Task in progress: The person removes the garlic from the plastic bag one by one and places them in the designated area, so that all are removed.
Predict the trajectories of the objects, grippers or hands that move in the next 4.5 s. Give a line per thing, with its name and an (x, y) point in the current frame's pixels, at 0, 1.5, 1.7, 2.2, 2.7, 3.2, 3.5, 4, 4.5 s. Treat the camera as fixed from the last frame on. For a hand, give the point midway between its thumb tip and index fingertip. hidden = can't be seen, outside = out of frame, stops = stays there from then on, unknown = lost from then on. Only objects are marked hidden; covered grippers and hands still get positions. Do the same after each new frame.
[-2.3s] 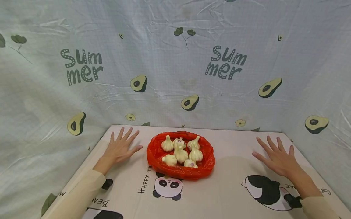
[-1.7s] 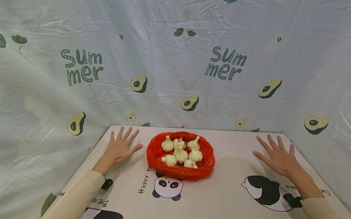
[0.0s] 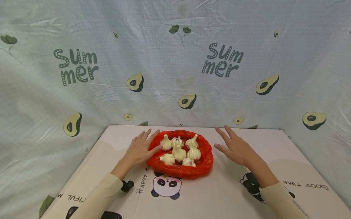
right hand: (214, 137) (188, 143) (188, 145) (188, 150) (187, 152) stops

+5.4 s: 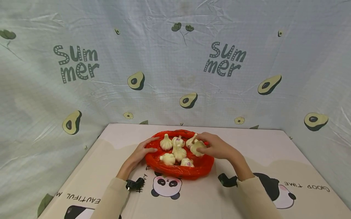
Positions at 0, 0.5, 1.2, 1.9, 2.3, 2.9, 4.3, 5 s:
white garlic bulb: (198, 148) (206, 144) (220, 136) (226, 133) (229, 134) (227, 137) stops
right hand: (193, 146) (201, 142) (214, 137) (221, 133) (224, 133) (223, 136) (225, 138) (225, 134)

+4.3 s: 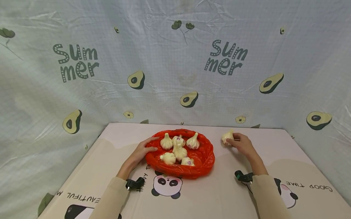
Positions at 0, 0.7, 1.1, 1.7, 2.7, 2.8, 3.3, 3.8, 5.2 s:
right hand: (226, 137) (226, 133) (226, 134) (228, 132) (225, 124) (223, 124) (208, 125) (194, 132) (186, 142)

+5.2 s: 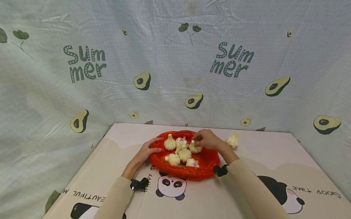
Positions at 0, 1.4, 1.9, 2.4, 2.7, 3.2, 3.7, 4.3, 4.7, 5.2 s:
white garlic bulb: (195, 147) (196, 146) (199, 142) (205, 141) (211, 141) (221, 141) (228, 137) (234, 133) (239, 132) (245, 132)
right hand: (191, 143) (189, 145) (190, 141) (198, 142) (205, 143) (215, 141) (223, 137) (230, 134) (234, 132) (241, 132)

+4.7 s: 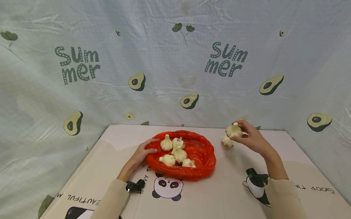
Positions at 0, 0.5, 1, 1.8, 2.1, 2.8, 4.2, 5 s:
white garlic bulb: (234, 131) (240, 131) (243, 131) (247, 133) (247, 136) (245, 142) stops
right hand: (230, 131) (236, 131) (238, 131) (244, 132) (244, 136) (242, 141) stops

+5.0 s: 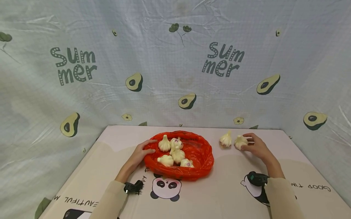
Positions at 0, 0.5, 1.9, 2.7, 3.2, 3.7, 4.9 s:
right hand: (239, 141) (240, 141) (242, 130) (233, 126) (226, 126) (219, 127) (189, 136)

